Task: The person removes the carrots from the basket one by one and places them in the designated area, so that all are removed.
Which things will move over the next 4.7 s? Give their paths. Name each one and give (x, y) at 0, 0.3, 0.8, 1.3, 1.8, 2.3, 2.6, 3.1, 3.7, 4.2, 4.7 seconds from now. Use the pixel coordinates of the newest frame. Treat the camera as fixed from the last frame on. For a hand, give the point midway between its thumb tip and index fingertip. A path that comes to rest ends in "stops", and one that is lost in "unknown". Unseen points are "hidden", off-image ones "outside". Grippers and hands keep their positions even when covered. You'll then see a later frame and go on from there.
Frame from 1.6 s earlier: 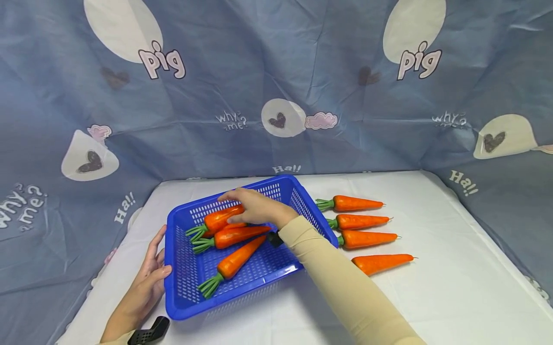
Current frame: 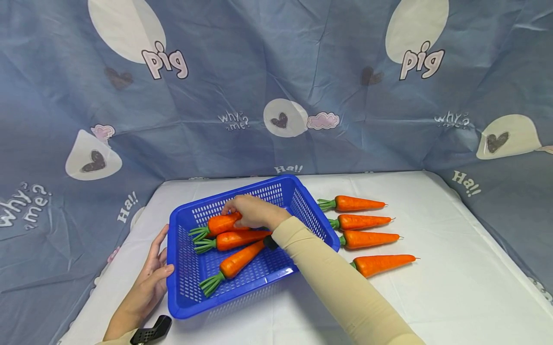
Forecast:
orange toy carrot: (226, 223) (226, 224) (226, 224) (226, 224) (225, 224) (226, 224) (227, 224) (229, 220) (232, 214) stops
right hand: (222, 221) (222, 222) (222, 223) (223, 223) (223, 223) (224, 222) (224, 221) (228, 218) (231, 212) stops

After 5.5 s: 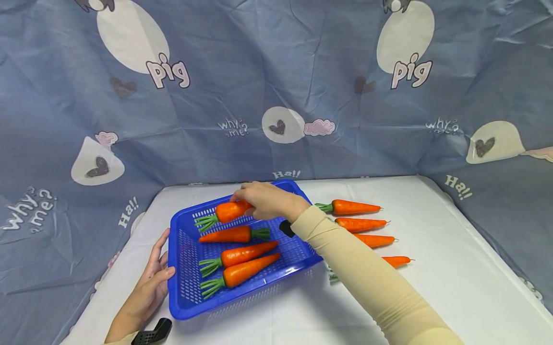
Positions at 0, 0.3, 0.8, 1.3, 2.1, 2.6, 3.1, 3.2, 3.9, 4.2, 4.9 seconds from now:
orange toy carrot: (233, 211) (243, 205) (271, 197) (288, 193) (310, 188) (328, 186) (338, 185) (341, 185) (366, 185) (380, 187) (416, 198)
right hand: (234, 208) (242, 204) (268, 195) (284, 192) (306, 188) (322, 187) (333, 187) (336, 187) (360, 189) (375, 190) (412, 201)

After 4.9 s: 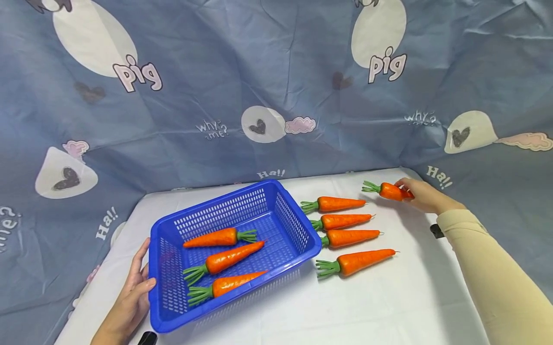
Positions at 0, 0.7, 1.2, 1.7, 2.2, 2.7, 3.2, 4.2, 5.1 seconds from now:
orange toy carrot: (394, 193) (403, 203) (398, 201) stops
right hand: (394, 195) (406, 205) (400, 202) (396, 201) (379, 194) (354, 187) (314, 186) (260, 204) (229, 226)

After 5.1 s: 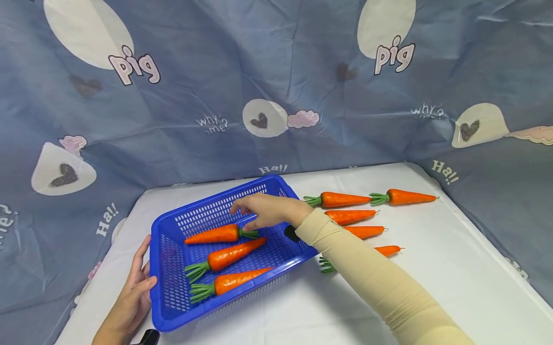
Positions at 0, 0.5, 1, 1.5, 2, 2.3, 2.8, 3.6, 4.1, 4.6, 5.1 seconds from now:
orange toy carrot: (227, 256) (227, 256) (227, 256) (227, 257) (227, 257) (227, 257) (227, 257) (227, 257) (226, 256) (232, 247) (247, 236)
right hand: (230, 223) (221, 233) (219, 245) (218, 252) (220, 254) (221, 256) (221, 258) (221, 258) (221, 258) (228, 247) (242, 236)

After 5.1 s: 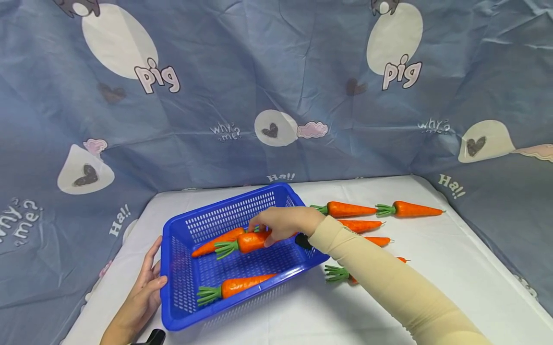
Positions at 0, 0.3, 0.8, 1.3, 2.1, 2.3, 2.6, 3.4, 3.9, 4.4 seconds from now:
orange toy carrot: (255, 241) (258, 238) (262, 233) (260, 230) (293, 219) (300, 216) (309, 215) (338, 207) (365, 207) (394, 207)
right hand: (250, 240) (255, 238) (259, 234) (257, 231) (289, 220) (296, 218) (306, 216) (333, 208) (360, 209) (388, 210)

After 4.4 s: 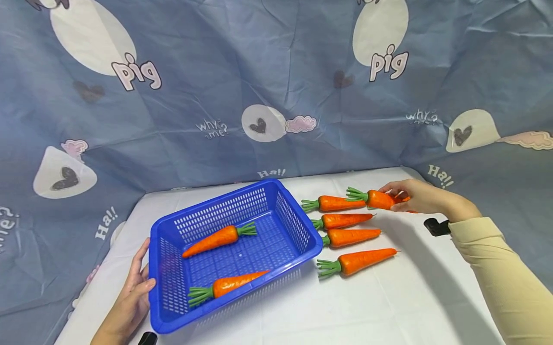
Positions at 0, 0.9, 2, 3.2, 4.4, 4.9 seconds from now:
orange toy carrot: (384, 200) (411, 209) (418, 220) (408, 217) stops
right hand: (378, 203) (408, 212) (415, 222) (407, 219) stops

